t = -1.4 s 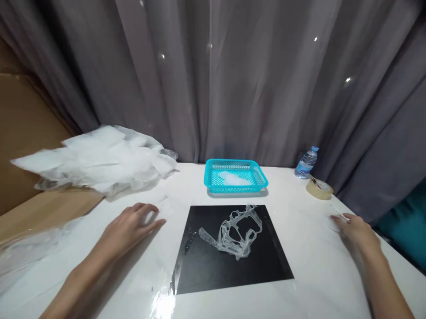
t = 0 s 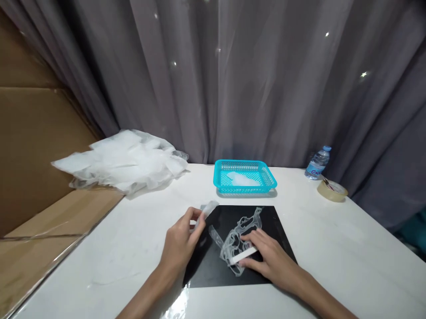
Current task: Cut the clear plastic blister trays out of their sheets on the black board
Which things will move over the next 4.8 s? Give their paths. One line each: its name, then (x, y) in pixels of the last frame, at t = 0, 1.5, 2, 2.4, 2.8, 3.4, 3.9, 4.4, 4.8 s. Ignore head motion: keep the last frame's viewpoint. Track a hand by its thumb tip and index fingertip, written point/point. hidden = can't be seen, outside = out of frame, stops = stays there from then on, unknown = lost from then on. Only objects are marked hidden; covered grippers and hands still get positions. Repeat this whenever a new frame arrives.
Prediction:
white craft knife: (244, 255) hidden (263, 222) (256, 228) (288, 216) (279, 226) (278, 227) (279, 235) (281, 237)
clear plastic blister tray sheet: (193, 229) (228, 244) (228, 244) (230, 243) (234, 240) stops
tangled clear plastic trimmings: (238, 241) (312, 205) stops
left hand: (205, 215)/(202, 220) (226, 222)/(228, 217) (231, 221)/(228, 211) (247, 217)/(241, 213) (251, 242)/(250, 222) (253, 244)/(252, 229) (253, 245)/(253, 226) stops
right hand: (241, 260)/(240, 243) (341, 199)/(347, 201) (259, 220)/(258, 219) (259, 225)/(256, 221) (279, 203)/(267, 215) (259, 231)/(259, 231) (257, 232)/(257, 233) (259, 234)/(260, 239) (262, 235)/(261, 239)

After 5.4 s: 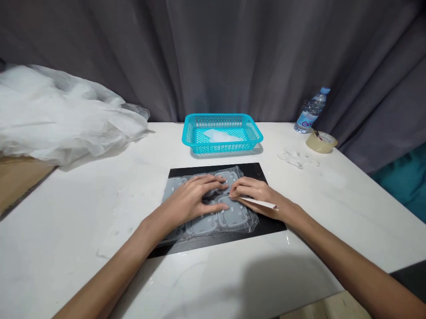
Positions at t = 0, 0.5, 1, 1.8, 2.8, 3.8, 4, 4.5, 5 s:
left hand: (228, 208)/(228, 187) (227, 209)/(228, 185) (221, 208)/(232, 197) (222, 208)/(234, 195) (221, 208)/(233, 195) (222, 208)/(233, 197) (222, 208)/(235, 195) (219, 209)/(233, 196) (219, 210)/(235, 195)

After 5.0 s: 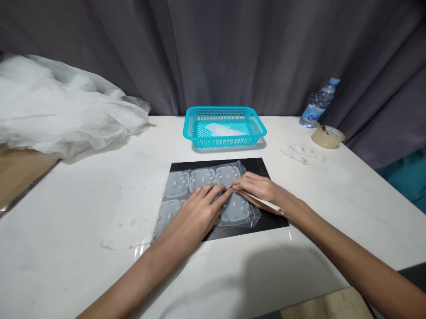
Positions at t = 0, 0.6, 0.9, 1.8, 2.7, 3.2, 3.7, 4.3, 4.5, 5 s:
white craft knife: (260, 200) (260, 189) (258, 202) (256, 175) (252, 187) (254, 189) (255, 190) (251, 188) (251, 192) (253, 195)
left hand: (220, 205)/(236, 190) (220, 205)/(234, 191) (220, 207)/(235, 192) (220, 204)/(233, 192) (220, 202)/(228, 190) stops
right hand: (239, 193)/(233, 195) (238, 190)/(232, 190) (241, 203)/(225, 194) (231, 179)/(228, 177) (230, 183)/(223, 184) (231, 188)/(226, 189) (230, 193)/(227, 194) stops

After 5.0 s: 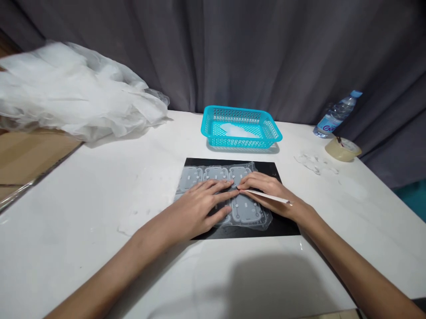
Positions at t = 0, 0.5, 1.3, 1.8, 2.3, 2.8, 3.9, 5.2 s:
white craft knife: (268, 197) (266, 200) (274, 193) (246, 207) (245, 199) (244, 192) stops
left hand: (232, 209)/(241, 192) (232, 209)/(240, 191) (231, 207)/(237, 193) (234, 206)/(241, 190) (235, 205)/(242, 192) (234, 203)/(241, 193) (232, 199)/(240, 186) (239, 175)/(237, 171)
right hand: (244, 194)/(240, 195) (243, 193)/(240, 195) (257, 182)/(251, 191) (243, 188)/(240, 187) (243, 179)/(243, 182) stops

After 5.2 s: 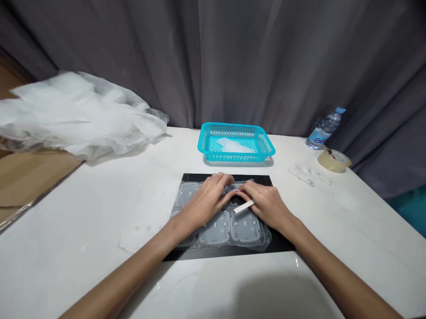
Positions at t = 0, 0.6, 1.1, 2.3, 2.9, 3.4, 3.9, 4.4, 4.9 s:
white craft knife: (244, 206) (257, 190) (239, 210) (250, 221) (277, 197) (285, 199) (281, 195) (280, 192) (323, 189)
left hand: (236, 191)/(234, 186) (236, 180)/(232, 190) (234, 181)/(234, 192) (231, 187)/(231, 193) (234, 192)/(235, 204) (236, 197)/(238, 212) (238, 192)/(235, 202) (258, 196)/(246, 197) (257, 200)/(251, 200)
right hand: (240, 194)/(241, 195) (251, 180)/(253, 183) (238, 192)/(238, 191) (237, 207)/(241, 197) (254, 187)/(255, 189) (257, 186)/(258, 191) (256, 183)/(254, 189) (259, 180)/(258, 190) (287, 187)/(285, 190)

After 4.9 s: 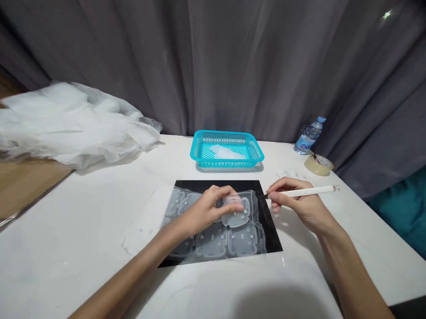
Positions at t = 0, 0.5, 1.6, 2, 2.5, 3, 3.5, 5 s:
white craft knife: (301, 192) (283, 194) (284, 193) (281, 212) (282, 222) (279, 227) (282, 230) (287, 238)
clear plastic blister tray sheet: (213, 224) (215, 223) (217, 221) (215, 213) (211, 211) stops
left hand: (245, 205)/(240, 205) (245, 210)/(242, 208) (240, 219)/(236, 195) (239, 225)/(239, 195) (242, 235)/(245, 233) (243, 235)/(244, 237) (242, 234)/(243, 229) (248, 234)/(250, 229)
right hand: (270, 192)/(270, 195) (254, 196)/(257, 200) (261, 183)/(264, 188) (251, 221)/(255, 223) (253, 232)/(255, 233) (250, 235)/(253, 238) (252, 237)/(255, 238) (258, 236)/(257, 238)

